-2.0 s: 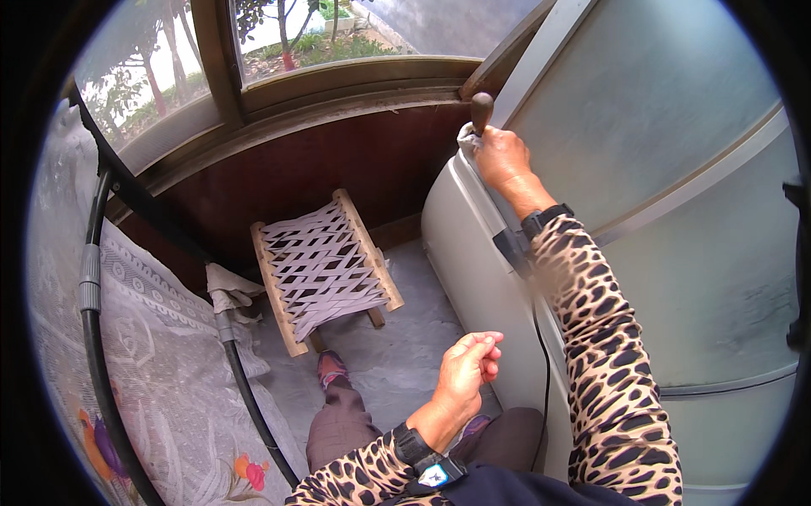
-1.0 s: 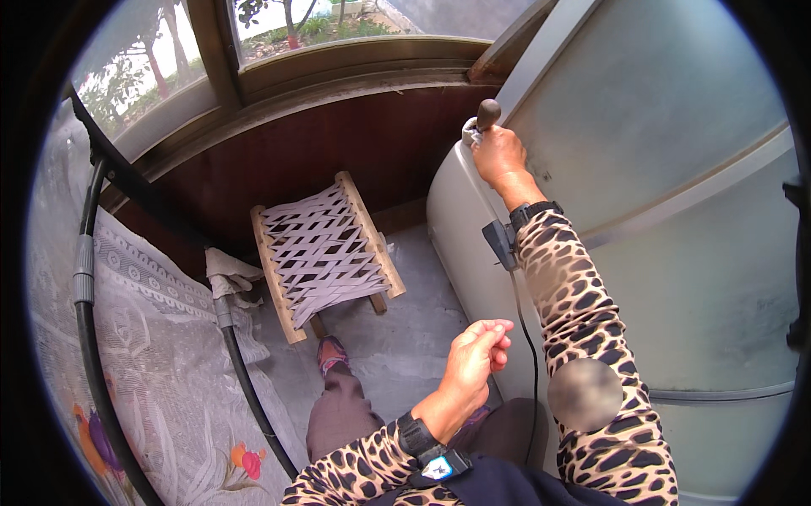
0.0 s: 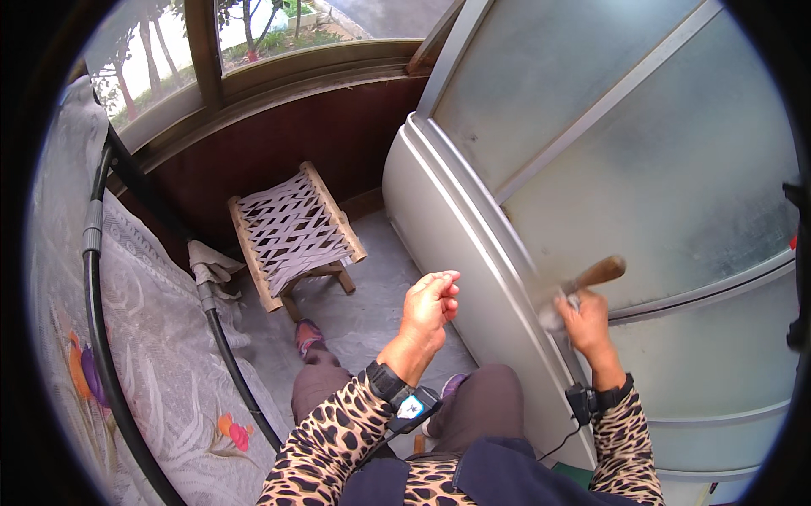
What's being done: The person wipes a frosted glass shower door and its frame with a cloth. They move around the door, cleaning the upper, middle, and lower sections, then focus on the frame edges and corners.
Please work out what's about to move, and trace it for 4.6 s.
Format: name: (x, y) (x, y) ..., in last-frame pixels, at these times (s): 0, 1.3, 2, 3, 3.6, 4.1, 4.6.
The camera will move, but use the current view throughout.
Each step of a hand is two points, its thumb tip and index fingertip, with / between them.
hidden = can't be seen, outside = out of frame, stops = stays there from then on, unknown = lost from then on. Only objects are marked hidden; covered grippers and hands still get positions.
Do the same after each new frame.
white cleaning cloth: (553, 315) (440, 233) (464, 231) (439, 239) (445, 247) (431, 240) (434, 238)
wooden-handled scraper: (590, 277) (473, 293) hidden (455, 305) (478, 308) (467, 284) (492, 256)
left hand: (448, 276)/(455, 276) (428, 241)/(435, 231) (449, 252)/(452, 250) (442, 250)/(440, 239) (438, 237)/(437, 229) (413, 236)/(426, 234) (421, 236)/(435, 236)
right hand: (556, 297)/(565, 295) (465, 252)/(463, 203) (501, 191)/(492, 187) (440, 276)/(445, 245) (454, 287)/(449, 254) (478, 251)/(476, 225) (449, 245)/(451, 227)

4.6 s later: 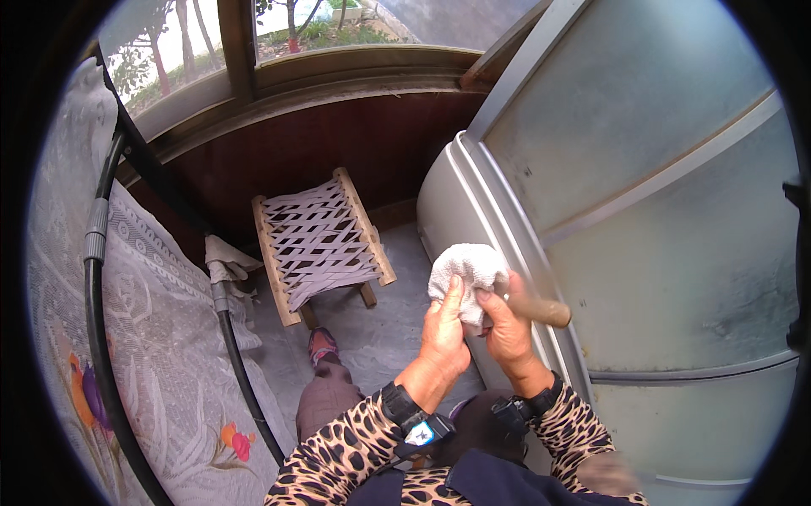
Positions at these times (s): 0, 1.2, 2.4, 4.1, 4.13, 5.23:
white cleaning cloth: (468, 278) (532, 279) (493, 167) (551, 370) (550, 371) (557, 415)
wooden-handled scraper: (528, 307) (560, 306) (521, 153) (535, 397) (535, 396) (555, 426)
left hand: (454, 275)/(468, 274) (473, 298)/(480, 301) (480, 299)/(486, 302) (342, 293)/(346, 294) (342, 292)/(346, 293) (366, 287)/(370, 287)
right hand: (484, 291)/(489, 268) (545, 294)/(546, 294) (501, 157)/(503, 153) (540, 388)/(550, 380) (540, 388)/(549, 382) (558, 426)/(559, 426)

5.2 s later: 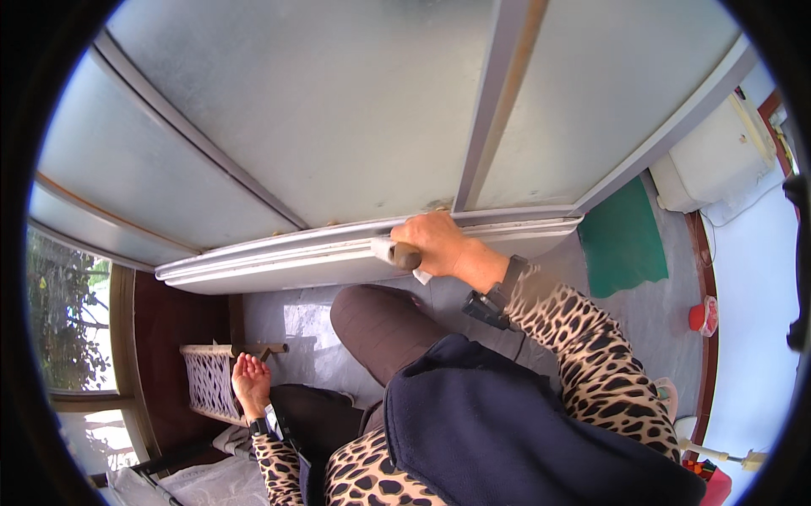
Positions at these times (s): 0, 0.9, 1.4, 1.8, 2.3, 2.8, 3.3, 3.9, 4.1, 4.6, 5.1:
white cleaning cloth: (385, 250) (596, 225) (579, 233) (593, 228) (576, 224) (581, 223) (563, 246) (504, 252) (477, 260) (473, 272) (484, 278)
wooden-handled scraper: (403, 256) (641, 220) (615, 210) (641, 227) (622, 189) (633, 202) (621, 237) (560, 316) (516, 332) (508, 336) (521, 338)
left hand: (238, 357)/(240, 354) (235, 346)/(238, 344) (232, 348)/(235, 347) (233, 347)/(236, 344) (235, 345)/(237, 341) (236, 344)/(239, 340) (240, 342)/(244, 338) (464, 257)/(468, 270) (472, 263)/(476, 265) (464, 267)/(468, 262) (476, 274)/(482, 270)
right hand: (407, 251)/(411, 248) (611, 217)/(609, 219) (588, 216)/(590, 215) (609, 219)/(609, 214) (585, 201)/(583, 206) (593, 202)/(592, 206) (577, 232)/(575, 232) (518, 281)/(518, 260) (502, 284)/(498, 264) (505, 289)/(502, 264) (480, 288)/(473, 237)

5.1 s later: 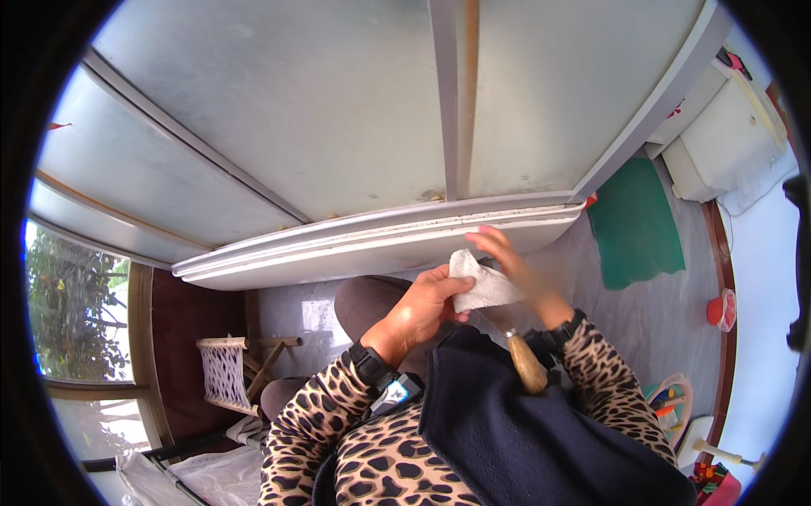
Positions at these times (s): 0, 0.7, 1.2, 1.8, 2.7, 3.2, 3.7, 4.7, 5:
white cleaning cloth: (479, 282) (440, 286) (438, 266) (436, 265) (482, 268) (483, 290) (483, 284) (486, 256) (441, 237)
wooden-handled scraper: (518, 347) (546, 281) (529, 293) (511, 291) (560, 261) (552, 261) (555, 263) (555, 254) (502, 270)
left hand: (469, 279)/(477, 274) (425, 251)/(442, 258) (435, 256)/(443, 258) (429, 245)/(440, 245) (454, 296)/(451, 238) (470, 282)/(472, 264) (455, 258)/(453, 253) (444, 244)/(443, 237) (434, 245)/(443, 230)
right hand: (478, 292)/(469, 239) (539, 286)/(538, 276) (525, 296)/(518, 276) (515, 299)/(506, 282) (556, 262)/(534, 245) (543, 268)/(520, 255) (553, 273)/(536, 256) (557, 255)/(545, 242) (501, 292)/(495, 260)

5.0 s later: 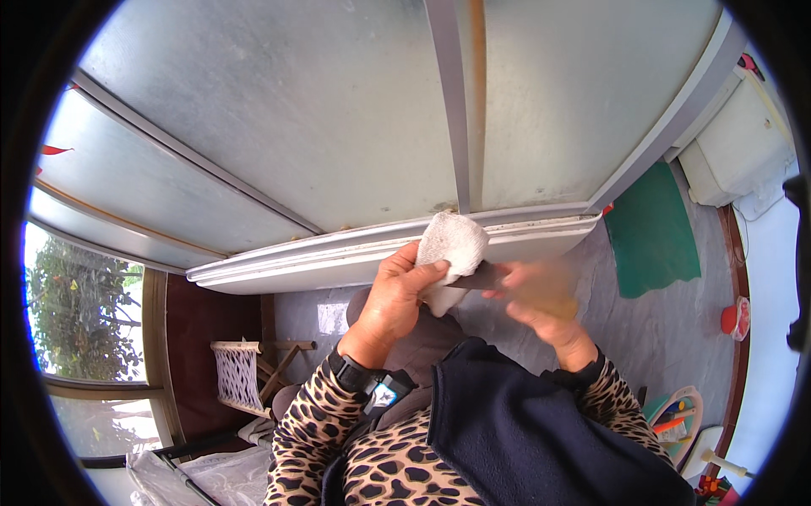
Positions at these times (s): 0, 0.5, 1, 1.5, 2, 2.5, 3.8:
white cleaning cloth: (451, 253) (481, 291) (449, 261) (460, 282) (459, 313) (452, 255) (640, 219)
wooden-handled scraper: (513, 286) (495, 327) (497, 331) (498, 334) (498, 359) (506, 269) (646, 240)
left hand: (444, 261)/(453, 245) (462, 301)/(474, 272) (430, 250)/(441, 253) (439, 278)/(444, 259) (445, 288)/(448, 267) (423, 250)/(421, 251) (286, 322)/(285, 318)
right hand: (511, 308)/(506, 276) (489, 307)/(474, 248) (471, 269)/(462, 239) (461, 292)/(467, 238) (475, 286)/(437, 293) (470, 316)/(448, 311) (614, 229)/(623, 211)

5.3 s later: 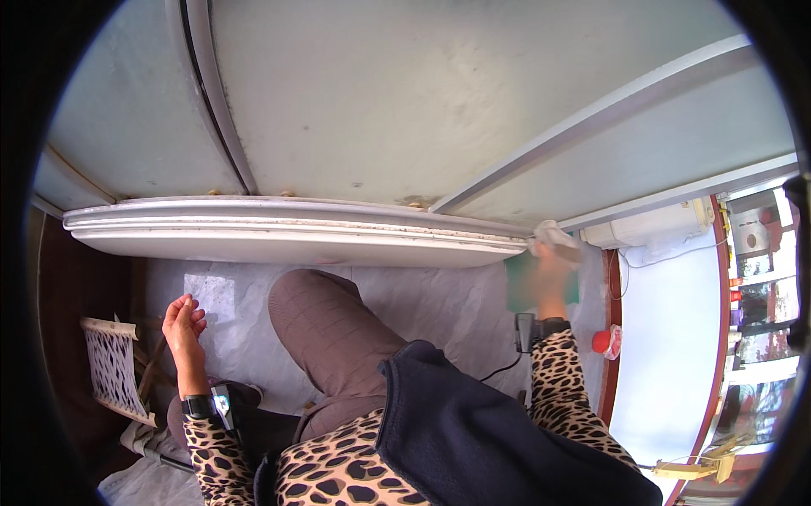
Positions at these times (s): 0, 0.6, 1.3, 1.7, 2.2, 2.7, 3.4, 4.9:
white cleaning cloth: (554, 238) (555, 248) (559, 247) (516, 234) (566, 253) (558, 249) (565, 258) (517, 240)
wooden-handled scraper: (564, 262) (568, 262) (573, 263) (544, 246) (598, 271) (592, 252) (589, 274) (540, 257)
left hand: (187, 300)/(188, 296) (187, 304)/(188, 302) (186, 304)/(187, 302) (184, 303)/(186, 301) (182, 308)/(185, 305) (180, 323)/(183, 321) (186, 315)/(189, 314) (193, 303)/(196, 304)
right hand: (538, 242)/(541, 235) (535, 244)/(540, 237) (545, 247)/(549, 241) (512, 240)/(522, 225) (577, 257)/(576, 245) (566, 249)/(567, 237) (558, 259)/(558, 256) (508, 243)/(519, 234)

